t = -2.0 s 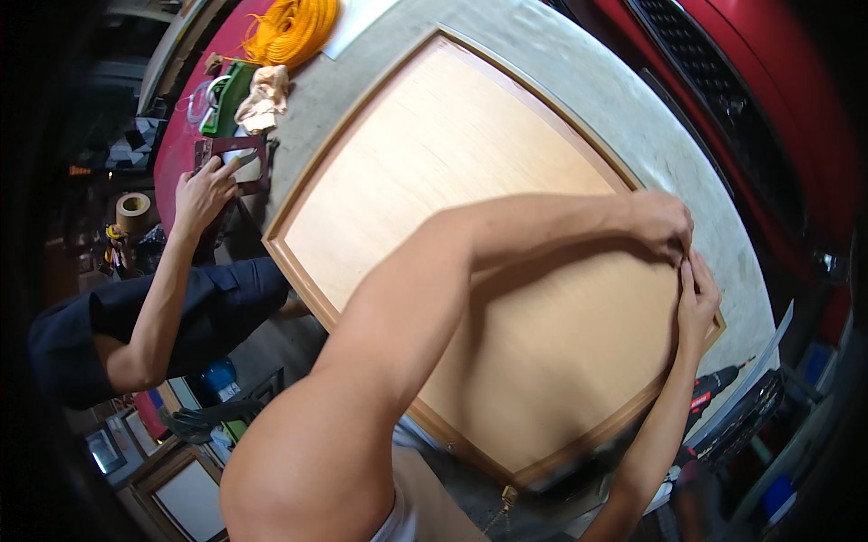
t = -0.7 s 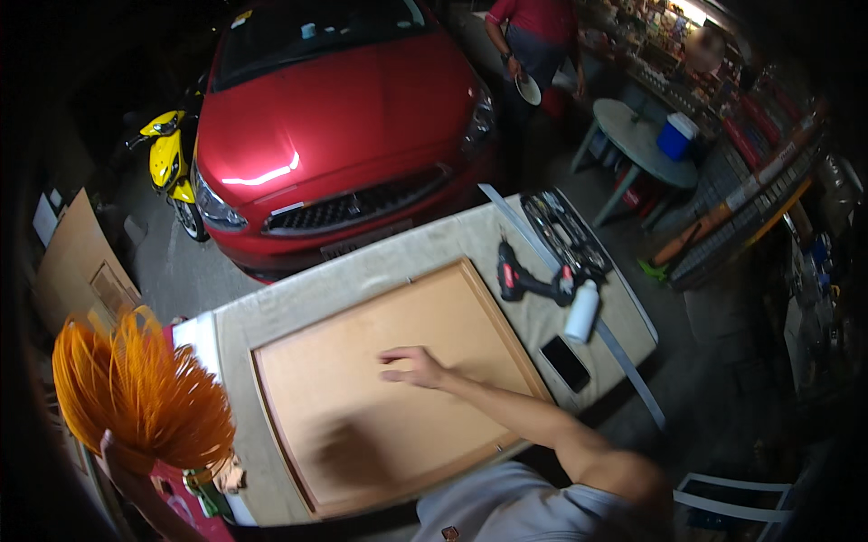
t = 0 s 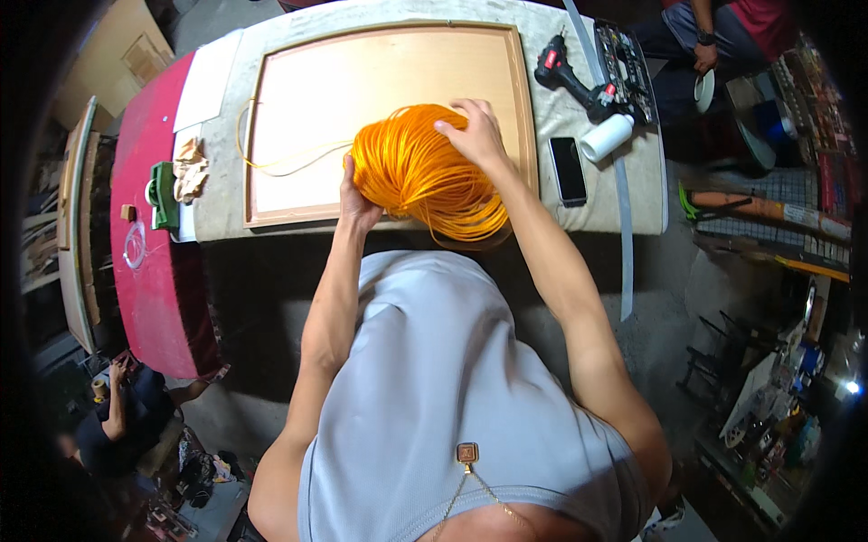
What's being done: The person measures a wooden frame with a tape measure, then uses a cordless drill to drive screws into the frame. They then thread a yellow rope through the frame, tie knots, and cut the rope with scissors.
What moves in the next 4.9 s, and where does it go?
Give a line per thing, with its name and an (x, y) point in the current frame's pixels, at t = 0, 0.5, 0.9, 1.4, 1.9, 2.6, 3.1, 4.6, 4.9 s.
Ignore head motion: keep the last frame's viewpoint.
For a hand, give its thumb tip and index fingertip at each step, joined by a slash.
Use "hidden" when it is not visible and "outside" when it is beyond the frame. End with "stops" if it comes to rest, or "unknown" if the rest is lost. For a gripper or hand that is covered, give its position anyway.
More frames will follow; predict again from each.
coil of yellow rope: (427, 169) (353, 129) (339, 173) (338, 174) (339, 173) (343, 170) (335, 166) (298, 142) (290, 140)
left hand: (346, 157)/(381, 149) (396, 127)/(350, 91) (388, 210)/(387, 177) (283, 199)/(289, 183) (272, 213)/(270, 215) (289, 213)/(290, 210) (287, 203)/(292, 200) (281, 202)/(278, 175) (301, 171)/(262, 159)
right hand: (436, 132)/(454, 108) (397, 157)/(398, 140) (464, 210)/(460, 211) (361, 230)/(363, 200) (428, 184)/(433, 177) (401, 167)/(398, 156) (401, 156)/(400, 153) (731, 175)/(745, 166) (826, 285)/(826, 295)

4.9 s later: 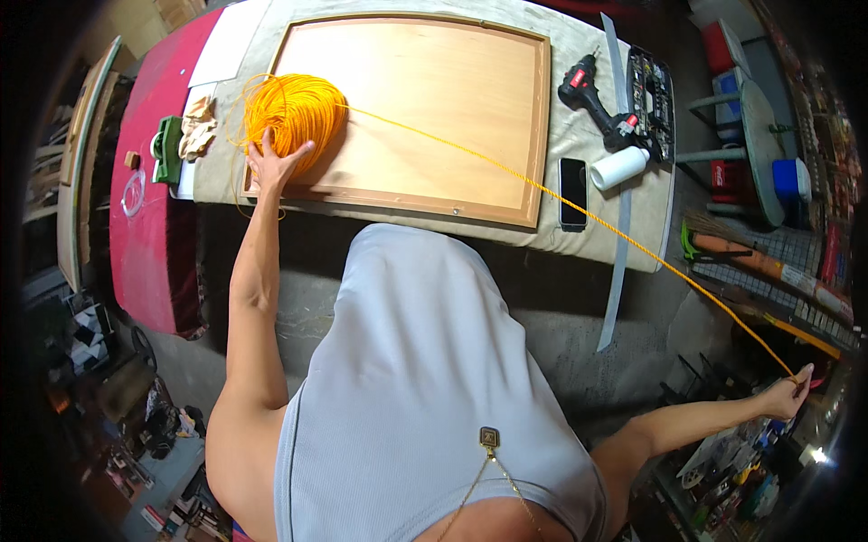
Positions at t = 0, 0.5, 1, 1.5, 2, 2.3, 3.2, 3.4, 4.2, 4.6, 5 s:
coil of yellow rope: (294, 122) (286, 85) (294, 71) (308, 80) (304, 88) (308, 81) (308, 58) (313, 72) (323, 60) stops
left hand: (306, 148)/(270, 129) (378, 98)/(401, 94) (431, 60)/(439, 61) (468, 58)/(468, 63) (479, 35)/(480, 41) (478, 35)/(480, 43) (481, 21)/(480, 19) (474, 37)/(468, 40) (481, 35)/(477, 47) (476, 34)/(477, 43) (475, 36)/(477, 40)
right hand: (808, 361)/(806, 370) (576, 256)/(592, 255) (485, 104)/(483, 78) (513, 61)/(507, 61) (499, 65)/(498, 67) (488, 59)/(487, 61) (481, 38)/(487, 37) (482, 35)/(483, 39) (494, 36)/(489, 34) (480, 42)/(478, 48) (478, 40)/(478, 41)

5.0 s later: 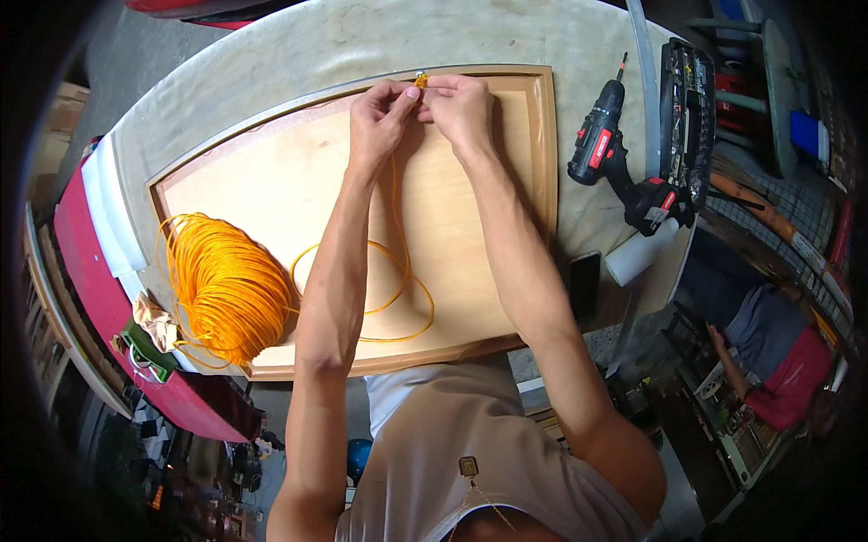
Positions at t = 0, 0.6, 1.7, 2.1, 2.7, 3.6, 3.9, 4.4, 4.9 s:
coil of yellow rope: (231, 289) (226, 290) (249, 264) (361, 276) (355, 265) (225, 274) (221, 276) (214, 285) (197, 283)
left hand: (414, 89)/(420, 90) (414, 92)/(416, 92) (379, 74)/(388, 65) (374, 56)/(374, 75) (367, 58)/(372, 52) (411, 82)/(412, 91) (417, 89)/(411, 85) (420, 99)/(419, 84) (421, 94)/(421, 83)
right hand: (420, 87)/(420, 83) (427, 86)/(430, 75) (398, 78)/(390, 70) (388, 67)/(387, 58) (378, 51)/(382, 45) (422, 57)/(422, 53) (431, 62)/(429, 59) (441, 56)/(438, 59) (438, 53)/(433, 57)

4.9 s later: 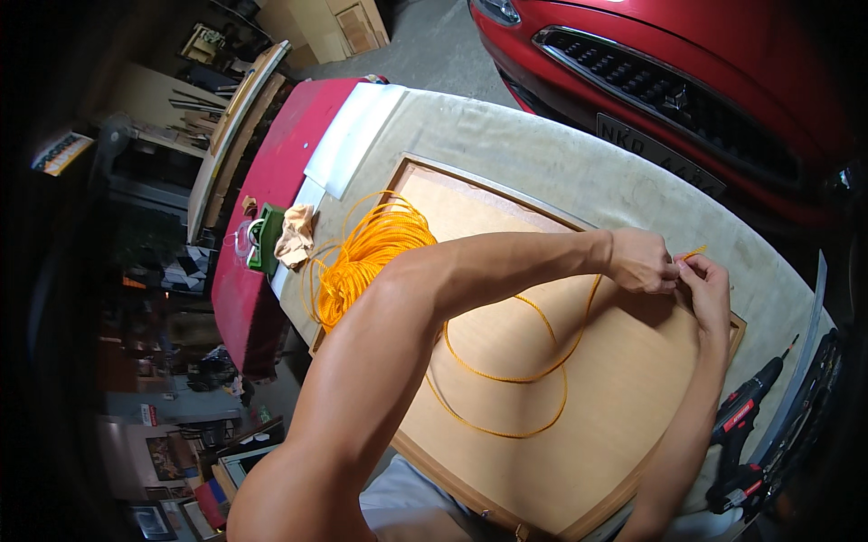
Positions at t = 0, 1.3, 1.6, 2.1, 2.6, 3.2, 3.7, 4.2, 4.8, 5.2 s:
coil of yellow rope: (373, 255) (444, 290) (450, 289) (451, 288) (449, 282) (444, 259) (453, 308) (450, 305) (440, 276) (420, 266)
left hand: (651, 288)/(656, 280) (649, 271)/(645, 269) (646, 274)/(646, 271) (655, 275)/(651, 265) (631, 278)/(636, 280) (638, 256)/(649, 251) (641, 255)/(642, 252) (640, 260)/(654, 258) (646, 248)/(646, 241) (647, 247)/(644, 241)
right hand: (679, 264)/(673, 264) (672, 270)/(665, 264) (680, 269)/(664, 265) (676, 273)/(664, 236) (657, 286)/(659, 272) (661, 268)/(662, 261) (663, 267)/(664, 269) (658, 263)/(655, 261) (657, 245)/(659, 239) (659, 252)/(659, 244)

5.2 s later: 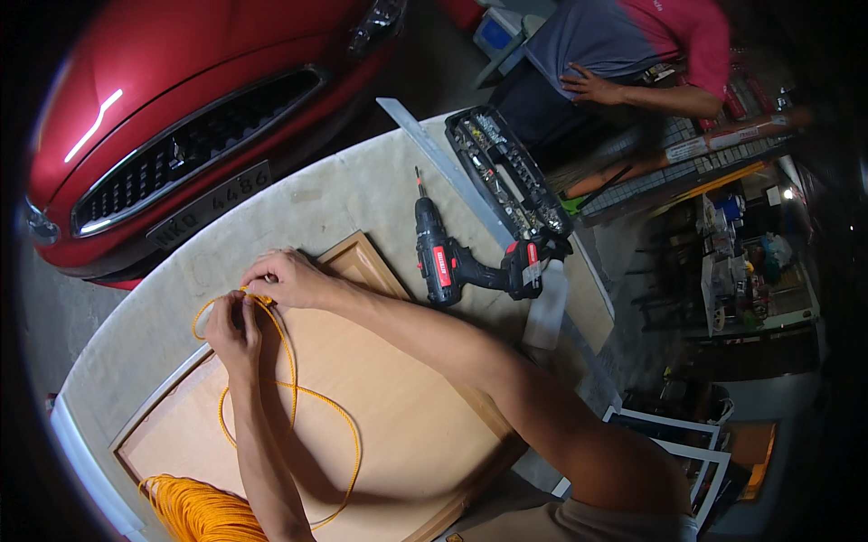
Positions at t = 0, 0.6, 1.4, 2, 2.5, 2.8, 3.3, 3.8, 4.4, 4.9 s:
coil of yellow rope: (201, 512) (193, 511) (192, 517) (279, 419) (261, 407) (257, 401) (269, 397) (268, 395) (253, 404) (287, 439)
left hand: (245, 298)/(239, 299) (245, 311)/(243, 307) (249, 323)/(241, 313) (225, 309)/(236, 314) (215, 306)/(217, 306) (223, 310)/(215, 300) (214, 304)/(212, 291) (208, 304)/(201, 294) (195, 338)/(193, 320) (242, 376)/(245, 367)
right hand: (254, 290)/(249, 283) (262, 299)/(255, 299) (270, 321)/(265, 314) (235, 307)/(236, 302) (223, 301)/(228, 297) (220, 297)/(229, 289) (230, 301)/(222, 294) (210, 300)/(211, 299) (209, 322)/(201, 318) (246, 338)/(242, 333)

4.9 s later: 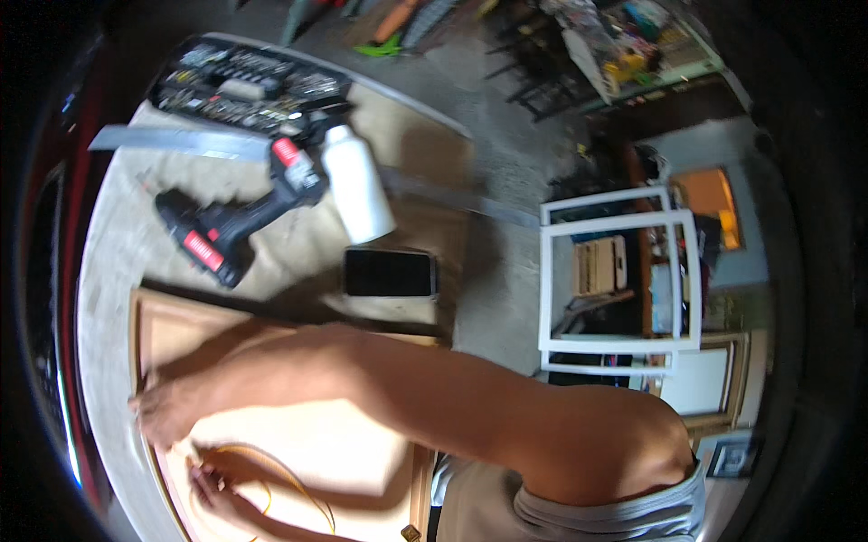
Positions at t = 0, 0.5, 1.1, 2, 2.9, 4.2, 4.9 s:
coil of yellow rope: (264, 481) outside outside outside outside outside outside
left hand: (193, 471)/(191, 460) (383, 405)/(383, 402) (406, 397)/(409, 401) (415, 409)/(404, 411) (418, 422)/(420, 426) (422, 445)/(417, 447) (435, 496)/(431, 487)
right hand: (173, 436)/(169, 434) (223, 400)/(202, 398) (257, 340)/(220, 322) (261, 312)/(222, 296) (260, 328)/(232, 307) (417, 436)/(407, 424) (448, 488)/(440, 488)

